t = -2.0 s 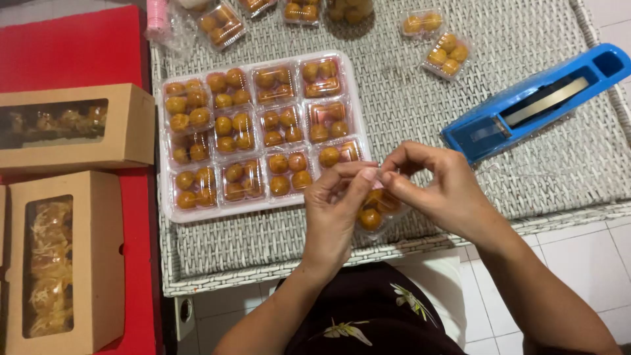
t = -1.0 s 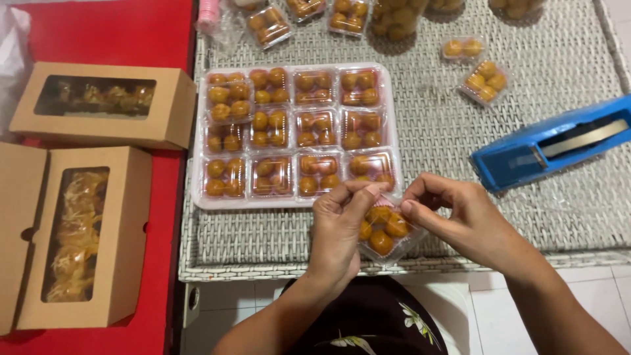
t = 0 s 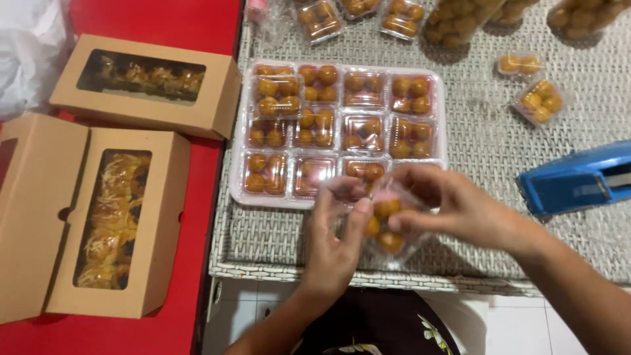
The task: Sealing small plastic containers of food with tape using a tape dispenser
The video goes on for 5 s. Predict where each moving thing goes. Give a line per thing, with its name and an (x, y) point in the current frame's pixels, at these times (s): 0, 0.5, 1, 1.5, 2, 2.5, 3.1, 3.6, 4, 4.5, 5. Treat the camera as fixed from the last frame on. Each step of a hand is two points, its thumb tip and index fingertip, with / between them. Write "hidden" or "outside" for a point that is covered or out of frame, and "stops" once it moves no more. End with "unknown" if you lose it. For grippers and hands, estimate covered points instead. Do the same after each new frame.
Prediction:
clear plastic container of four round pastries: (385, 225) (348, 96) (334, 89) (330, 97) (332, 121) (328, 124) stops
clear plastic container of four round pastries: (360, 5) (360, 5) (360, 5) (360, 5) (360, 5) (360, 5) (360, 5) outside outside (388, 149) (437, 206)
clear plastic container of four round pastries: (277, 97) (274, 96) (274, 95) (274, 95) (270, 116) (273, 111) (273, 117) stops
left hand: (365, 205)/(364, 187) (300, 142)/(291, 104) (284, 144)/(288, 107) (295, 127)/(292, 109) (294, 143)/(291, 129) (289, 143)/(288, 129) (284, 226)/(278, 206) (282, 222)/(274, 207) (283, 225)/(280, 205) (355, 180)/(341, 135) (406, 184)/(417, 170)
right hand: (395, 223)/(383, 203) (355, 87)/(368, 69) (344, 80)/(355, 73) (339, 86)/(352, 83) (343, 114)/(357, 103) (337, 125)/(356, 113) outside (340, 1)/outside outside (397, 159)/(402, 121) (473, 198)/(469, 195)

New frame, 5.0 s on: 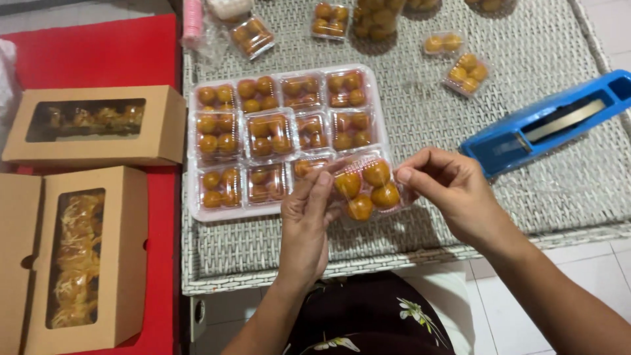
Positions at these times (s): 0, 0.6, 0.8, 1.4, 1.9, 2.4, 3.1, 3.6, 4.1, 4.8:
clear plastic container of four round pastries: (366, 187) (426, 213) (430, 212) (403, 178) (400, 177) (399, 194) (394, 182) (357, 166) (375, 182) (370, 188)
left hand: (328, 172)/(339, 157) (406, 184)/(407, 182) (410, 184)/(411, 185) (361, 154)/(361, 157) (360, 157)/(358, 160) (393, 162)/(394, 164) (372, 152)/(376, 155) (318, 147)/(324, 148) (332, 152)/(344, 160) (362, 158)/(364, 159)
right hand: (400, 174)/(397, 172) (418, 184)/(420, 178) (406, 188)/(417, 187) (433, 162)/(426, 161) (417, 164)/(416, 164) (395, 172)/(406, 176) (382, 159)/(385, 161) (406, 154)/(402, 161) (387, 153)/(387, 153) (385, 167)/(406, 172)

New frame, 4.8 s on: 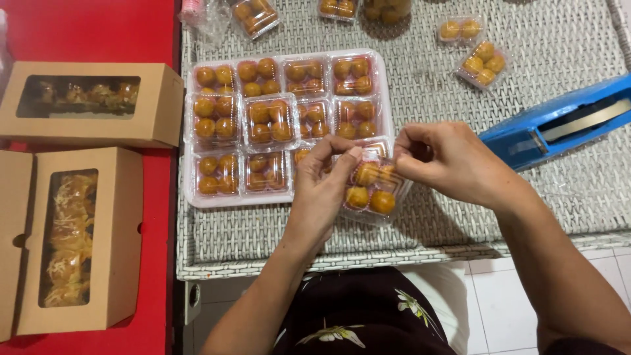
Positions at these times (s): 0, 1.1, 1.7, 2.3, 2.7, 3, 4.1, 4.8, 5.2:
clear plastic container of four round pastries: (374, 187) (399, 201) (446, 207) (445, 200) (447, 197) (436, 189) (430, 190) (433, 181) (436, 181)
piece of clear tape: hidden hidden hidden hidden (480, 182) (469, 177) (457, 177) (458, 170) (460, 176)
left hand: (367, 153)/(369, 154) (396, 185)/(393, 161) (447, 188)/(447, 175) (465, 190)/(461, 171) (479, 209)/(462, 172) (464, 197)/(453, 169) (456, 200)/(459, 177) (462, 187)/(450, 175) (461, 190)/(453, 177)
right hand: (390, 163)/(412, 169) (457, 184)/(447, 174) (520, 152)/(508, 138) (551, 137)/(537, 141) (490, 183)/(487, 194) (473, 177)/(484, 191) (460, 182)/(481, 193) (474, 163)/(471, 179) (473, 169)/(481, 185)

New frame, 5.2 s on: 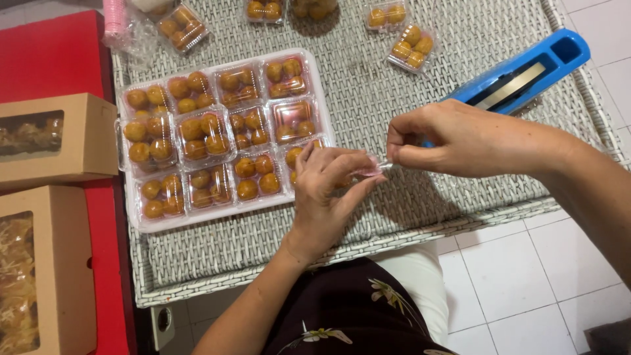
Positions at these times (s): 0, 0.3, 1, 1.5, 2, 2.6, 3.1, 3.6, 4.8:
clear plastic container of four round pastries: (359, 175) (355, 168) (348, 164) (348, 160) (349, 162) (373, 155) (378, 146) (386, 152) (386, 132)
piece of clear tape: (384, 166) (374, 161) (374, 152) (377, 143) (367, 150) (388, 130) (390, 125) (388, 128) (417, 107)
left hand: (384, 181)/(374, 169) (374, 177)/(367, 160) (374, 166)/(362, 155) (372, 160)/(361, 152) (372, 163)/(362, 153) (376, 152)/(360, 145) (378, 143)/(361, 136) (380, 145)/(368, 128) (370, 121)/(369, 118)
right hand: (393, 158)/(405, 172) (385, 154)/(400, 171) (379, 148)/(371, 138) (385, 137)/(382, 124) (377, 162)/(375, 149) (396, 125)/(403, 140) (399, 124)/(396, 126) (395, 128)/(406, 128) (427, 114)/(419, 102)

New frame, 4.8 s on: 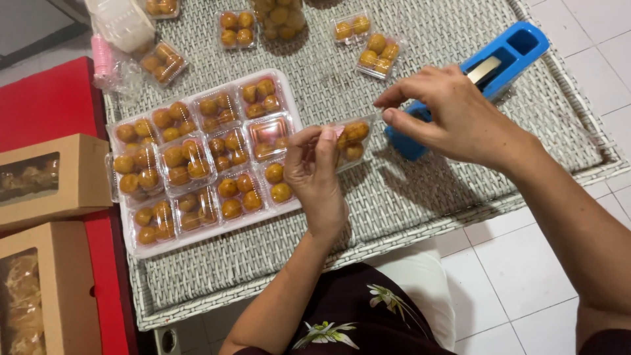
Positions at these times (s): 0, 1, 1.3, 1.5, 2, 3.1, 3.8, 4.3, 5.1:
left hand: (329, 134)/(327, 132) (335, 147)/(329, 145) (334, 147)/(328, 144) (333, 146)/(329, 144) (341, 151)/(334, 148) (330, 141)/(326, 137) (325, 136)/(322, 134) (319, 133)/(318, 130) (319, 131)/(316, 130)
right hand: (386, 121)/(380, 110) (385, 122)/(386, 109) (393, 122)/(392, 112) (377, 128)/(383, 116) (344, 146)/(357, 137) (381, 117)/(384, 131) (383, 123)/(373, 114) (386, 130)/(375, 119) (385, 131)/(373, 109)

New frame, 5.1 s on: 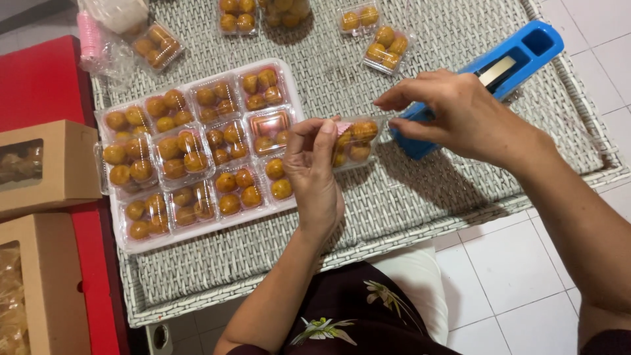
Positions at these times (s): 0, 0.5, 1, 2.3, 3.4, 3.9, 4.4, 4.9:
clear plastic container of four round pastries: (350, 143) (349, 148) (354, 148) (352, 145) (365, 152) (374, 158) (385, 148) (380, 143)
piece of clear tape: (385, 121) (383, 125) (387, 127) hidden (393, 132) (393, 141) (402, 125) (398, 126)
left hand: (329, 128)/(326, 126) (324, 126)/(322, 125) (330, 131)/(327, 127) (338, 131)/(338, 129) (341, 148)/(340, 136) (397, 158)/(394, 136) (401, 144)/(393, 130) (392, 134)/(393, 129)
right hand: (395, 130)/(384, 106) (392, 135)/(388, 121) (398, 135)/(399, 124) (364, 129)/(368, 132) (393, 128)/(397, 143) (398, 136)/(396, 148) (408, 117)/(400, 121) (405, 124)/(395, 128)

